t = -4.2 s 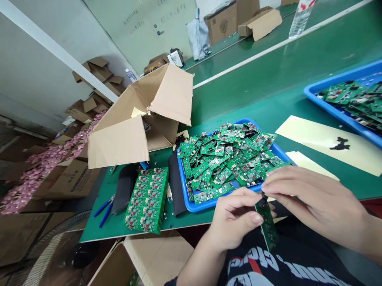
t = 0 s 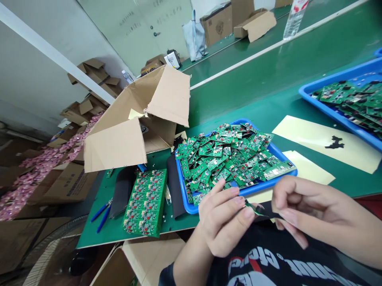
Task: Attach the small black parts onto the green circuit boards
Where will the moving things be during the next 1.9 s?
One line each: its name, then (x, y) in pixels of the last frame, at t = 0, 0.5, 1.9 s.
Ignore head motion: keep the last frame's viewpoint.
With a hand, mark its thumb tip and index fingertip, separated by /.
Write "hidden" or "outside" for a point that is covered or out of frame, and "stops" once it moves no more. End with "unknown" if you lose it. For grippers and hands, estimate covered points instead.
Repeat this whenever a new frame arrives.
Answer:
small green circuit board: (253, 209) (250, 201) hidden
left hand: (248, 214)/(249, 217) (249, 204)/(247, 201) (251, 194)/(256, 190)
right hand: (273, 209)/(275, 215) (266, 218)/(263, 205) (260, 193)/(261, 206)

